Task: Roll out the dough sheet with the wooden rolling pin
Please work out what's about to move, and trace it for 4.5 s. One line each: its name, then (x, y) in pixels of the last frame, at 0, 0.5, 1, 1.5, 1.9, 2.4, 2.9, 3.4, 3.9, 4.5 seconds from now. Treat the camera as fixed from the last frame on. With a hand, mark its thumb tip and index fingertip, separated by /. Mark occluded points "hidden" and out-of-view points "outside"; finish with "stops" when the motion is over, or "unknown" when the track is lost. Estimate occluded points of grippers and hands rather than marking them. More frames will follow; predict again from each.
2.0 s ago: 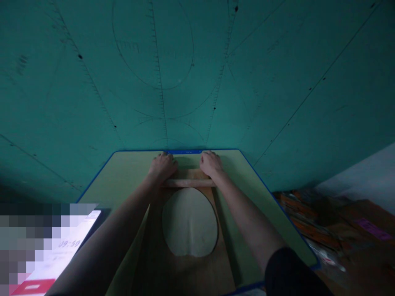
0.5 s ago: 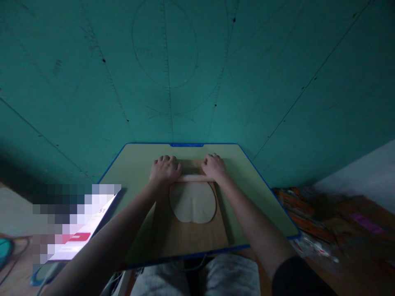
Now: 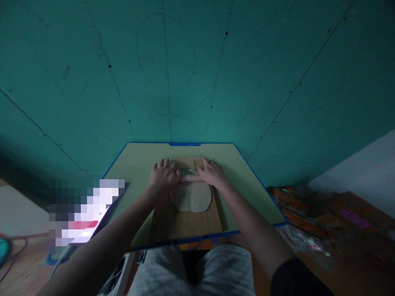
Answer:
wooden rolling pin: (188, 178) (188, 184) (188, 187) (191, 182) (191, 183) (191, 188) (191, 193) (191, 204) (191, 193) (190, 183)
left hand: (178, 170)/(175, 163) (178, 181)/(174, 168) (175, 193)/(179, 178) (182, 159)/(183, 155) (183, 163)/(182, 163) (188, 177)/(181, 167) (183, 183)/(181, 172) (183, 198)/(181, 184) (185, 183)/(182, 173) (188, 163)/(181, 164)
right hand: (198, 167)/(203, 159) (200, 176)/(202, 165) (197, 172)/(195, 164) (190, 161)/(188, 158) (192, 159)/(190, 159) (188, 174)/(190, 161) (190, 184)/(189, 168) (189, 199)/(188, 184) (202, 174)/(200, 166) (196, 164)/(196, 160)

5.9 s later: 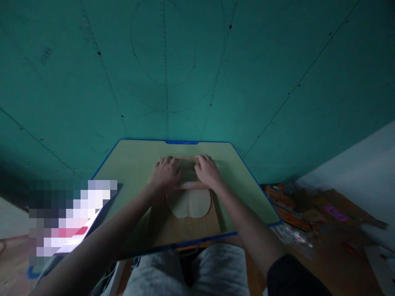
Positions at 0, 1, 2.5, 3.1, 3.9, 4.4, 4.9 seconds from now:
wooden rolling pin: (188, 186) (185, 181) (185, 195) (185, 189) (185, 178) (185, 182) (186, 195)
left hand: (180, 168)/(177, 163) (177, 157)/(174, 155) unknown
right hand: (199, 164)/(193, 159) (196, 159)/(194, 156) (197, 179)/(202, 165) (196, 173)/(200, 168) (196, 157)/(197, 156) (198, 163)/(198, 160) (206, 183)/(206, 177)

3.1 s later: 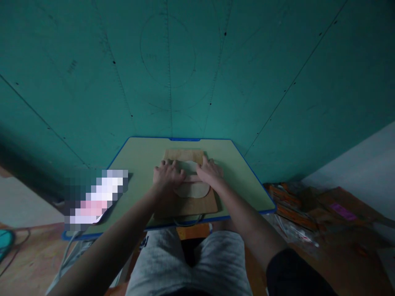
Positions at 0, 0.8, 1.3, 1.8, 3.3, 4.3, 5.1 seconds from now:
wooden rolling pin: (189, 178) (189, 170) (189, 173) (190, 183) (190, 179) (189, 173) (190, 179)
left hand: (183, 169)/(177, 165) (181, 152)/(179, 153) (182, 159)/(178, 158) (185, 186)/(183, 177) (176, 173)/(175, 174) (179, 160)/(174, 154) (158, 181)/(161, 179)
right hand: (199, 164)/(203, 161) (199, 152)/(200, 151) (200, 156)/(201, 154) (208, 173)/(207, 168) (208, 173)/(209, 175) unknown

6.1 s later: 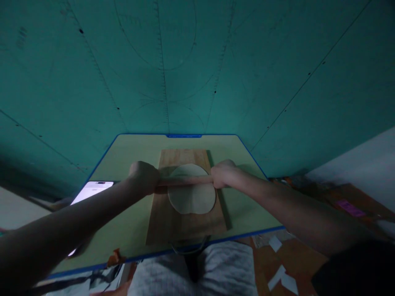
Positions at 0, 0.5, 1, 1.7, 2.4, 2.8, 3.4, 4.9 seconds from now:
wooden rolling pin: (186, 181) (185, 183) (185, 186) (186, 194) (186, 185) (188, 192) (193, 192) (197, 190)
left hand: (161, 189)/(150, 188) (151, 185)/(150, 191) (166, 189)/(156, 194) (141, 200)/(144, 204) (150, 185)/(152, 190) unknown
right hand: (215, 186)/(213, 182) (218, 178)/(215, 180) (221, 181)/(216, 184) (227, 191)/(222, 192) (218, 179)/(215, 181) (223, 189)/(220, 190) (228, 196)/(219, 187) (208, 184)/(209, 174)

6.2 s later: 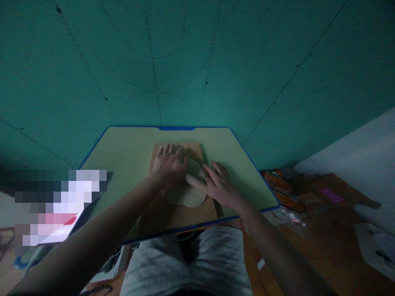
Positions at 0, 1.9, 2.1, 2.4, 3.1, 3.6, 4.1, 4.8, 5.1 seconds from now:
wooden rolling pin: (191, 179) (165, 173) (165, 173) (164, 182) (163, 182) (164, 187) (173, 204) (171, 197) (181, 202)
left hand: (186, 159)/(186, 155) (145, 164)/(149, 160) unknown
right hand: (206, 182)/(199, 177) (179, 150)/(178, 149) (179, 152)/(179, 149) (180, 165)/(178, 157) (174, 157)/(174, 150) (173, 165)/(172, 155) (188, 183)/(184, 168) (178, 170)/(181, 156) (190, 178)/(188, 162)

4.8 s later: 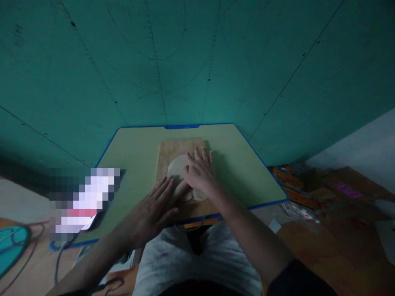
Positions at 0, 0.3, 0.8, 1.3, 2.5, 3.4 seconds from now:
wooden rolling pin: (179, 191) (189, 195) (195, 193) (184, 191) (190, 195) (191, 178)
left hand: (173, 209)/(178, 182) (188, 227)/(190, 192) (195, 232)/(196, 195) (188, 228)/(184, 186) (185, 220)/(191, 191) (169, 185)/(178, 178)
right hand: (185, 165)/(187, 153) (196, 172)/(193, 158) (198, 171)/(195, 161) (177, 162)/(180, 150) (188, 169)/(186, 154) (214, 163)/(209, 153)

